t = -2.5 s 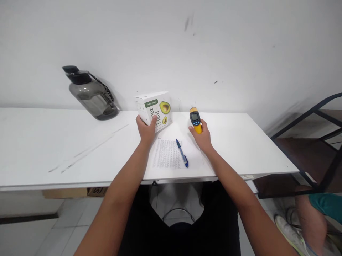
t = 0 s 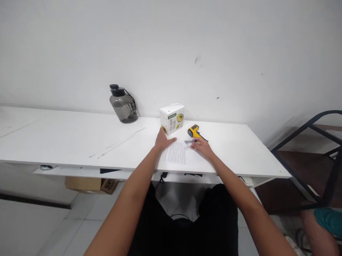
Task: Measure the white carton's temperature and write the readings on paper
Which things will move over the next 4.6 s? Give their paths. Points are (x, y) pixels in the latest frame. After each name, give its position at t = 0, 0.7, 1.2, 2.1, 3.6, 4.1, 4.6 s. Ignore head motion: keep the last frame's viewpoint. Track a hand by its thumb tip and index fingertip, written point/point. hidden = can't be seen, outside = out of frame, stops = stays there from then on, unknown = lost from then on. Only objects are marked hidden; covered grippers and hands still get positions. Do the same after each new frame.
blue pen: (191, 141) (204, 146) (200, 144) (199, 144) (201, 141) (176, 146) (176, 146)
left hand: (177, 140)/(166, 128) (176, 142)/(167, 133) (176, 142)/(168, 133) (176, 142)/(168, 134) (177, 141)/(167, 132) (175, 129)/(165, 127) (173, 126)/(165, 125)
right hand: (191, 143)/(191, 140) (193, 141)/(192, 138) (191, 145)/(191, 148) (191, 145)/(191, 148) (193, 143)/(192, 145) (189, 139)/(184, 133) (194, 129)/(195, 132)

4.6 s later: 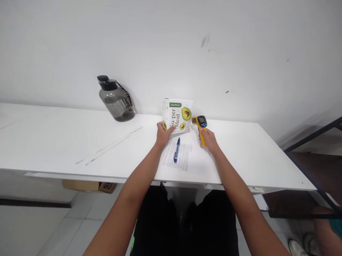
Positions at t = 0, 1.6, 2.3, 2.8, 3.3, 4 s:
yellow infrared thermometer: (201, 126) (206, 124) (206, 123) (204, 129) (206, 133) (206, 133)
blue pen: (177, 150) (177, 150) (177, 150) (177, 150) (177, 150) (204, 147)
left hand: (175, 125)/(165, 124) (179, 128)/(170, 125) (179, 128)/(169, 124) (179, 128)/(169, 125) (179, 130)/(170, 125) (182, 131)/(172, 126)
right hand: (200, 130)/(199, 133) (199, 131)/(201, 125) (199, 131)/(202, 123) (201, 134)/(206, 128) (186, 143)/(181, 140) (193, 145)/(196, 147)

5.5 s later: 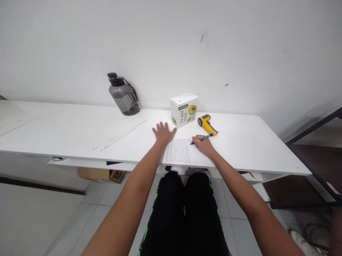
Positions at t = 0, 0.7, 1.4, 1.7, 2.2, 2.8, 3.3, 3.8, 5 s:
white avocado-print carton: (184, 110) (184, 110) (184, 110) (184, 110) (184, 110) (189, 109) (189, 111) (189, 110) (177, 105)
yellow infrared thermometer: (206, 124) (206, 124) (206, 124) (206, 124) (204, 122) (208, 116) (202, 119) (202, 118) (203, 122)
blue pen: (202, 139) (202, 139) (203, 141) (188, 140) stops
right hand: (193, 137)/(196, 145) (194, 137)/(197, 145) (193, 137)/(193, 144) (197, 137)/(192, 127) (202, 126)/(207, 124) (202, 123)/(205, 122) (198, 126)/(200, 124) (198, 126)/(200, 124) (203, 127)/(204, 123)

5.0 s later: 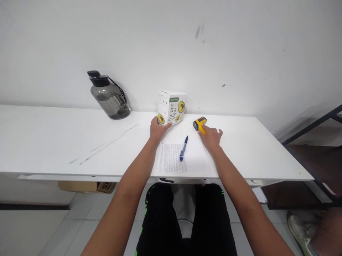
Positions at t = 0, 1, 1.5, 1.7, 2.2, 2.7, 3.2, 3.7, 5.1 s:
white avocado-print carton: (172, 108) (172, 114) (172, 114) (172, 114) (172, 114) (172, 114) (172, 114) (172, 114) (178, 116)
yellow infrared thermometer: (200, 126) (204, 129) (204, 129) (204, 129) (204, 129) (204, 129) (204, 129) (204, 129) (191, 123)
blue pen: (184, 148) (200, 149) (200, 148) (200, 148) (200, 148) (200, 149) (201, 148) (190, 151) (186, 149)
left hand: (172, 123)/(163, 119) (168, 147)/(158, 135) (168, 147)/(159, 135) (168, 147)/(158, 135) (168, 147)/(158, 135) (168, 147)/(158, 135) (168, 147)/(158, 135) (161, 136)/(155, 133) (176, 126)/(171, 121)
right hand: (200, 132)/(201, 127) (188, 144)/(189, 150) (189, 147)/(192, 154) (189, 148)/(193, 155) (189, 148)/(193, 155) (190, 148)/(194, 154) (191, 146)/(193, 153) (189, 145)/(187, 140) (193, 133)/(192, 123)

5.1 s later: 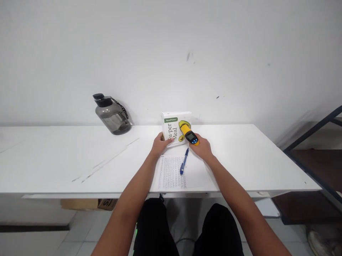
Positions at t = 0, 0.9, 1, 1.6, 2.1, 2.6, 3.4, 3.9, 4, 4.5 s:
white avocado-print carton: (176, 129) (168, 126) (170, 125) (164, 120) (168, 122) (169, 126) (170, 132) stops
yellow infrared thermometer: (189, 134) (195, 134) (195, 136) (195, 135) (198, 137) stops
blue pen: (184, 161) (184, 161) (184, 161) (184, 161) (187, 163) (182, 146) (198, 162) stops
left hand: (174, 138)/(170, 133) (171, 135)/(163, 135) (173, 136)/(162, 135) (170, 133)/(161, 129) (171, 135)/(161, 131) unknown
right hand: (191, 144)/(190, 134) (197, 142)/(198, 134) (197, 143)/(198, 136) (197, 136)/(196, 133) (189, 152)/(182, 152) (190, 148)/(188, 146) (187, 161)/(192, 168) stops

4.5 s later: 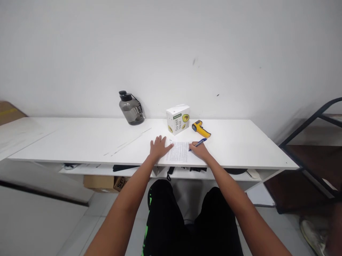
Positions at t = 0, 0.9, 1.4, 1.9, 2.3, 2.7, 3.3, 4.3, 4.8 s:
white avocado-print carton: (178, 119) (178, 119) (178, 119) (178, 119) (178, 119) (179, 116) (176, 112) stops
yellow infrared thermometer: (200, 128) (200, 128) (200, 128) (200, 128) (194, 128) (205, 119) (197, 120) (193, 120) (194, 121)
blue pen: (199, 144) (201, 141) (203, 144) (182, 138) stops
right hand: (190, 144)/(193, 149) (192, 143)/(196, 148) (192, 139)/(192, 144) (192, 143)/(191, 134) (196, 132)/(200, 129) (200, 123)/(201, 123) (193, 126)/(197, 121) (192, 128)/(194, 127) (191, 128)/(194, 127)

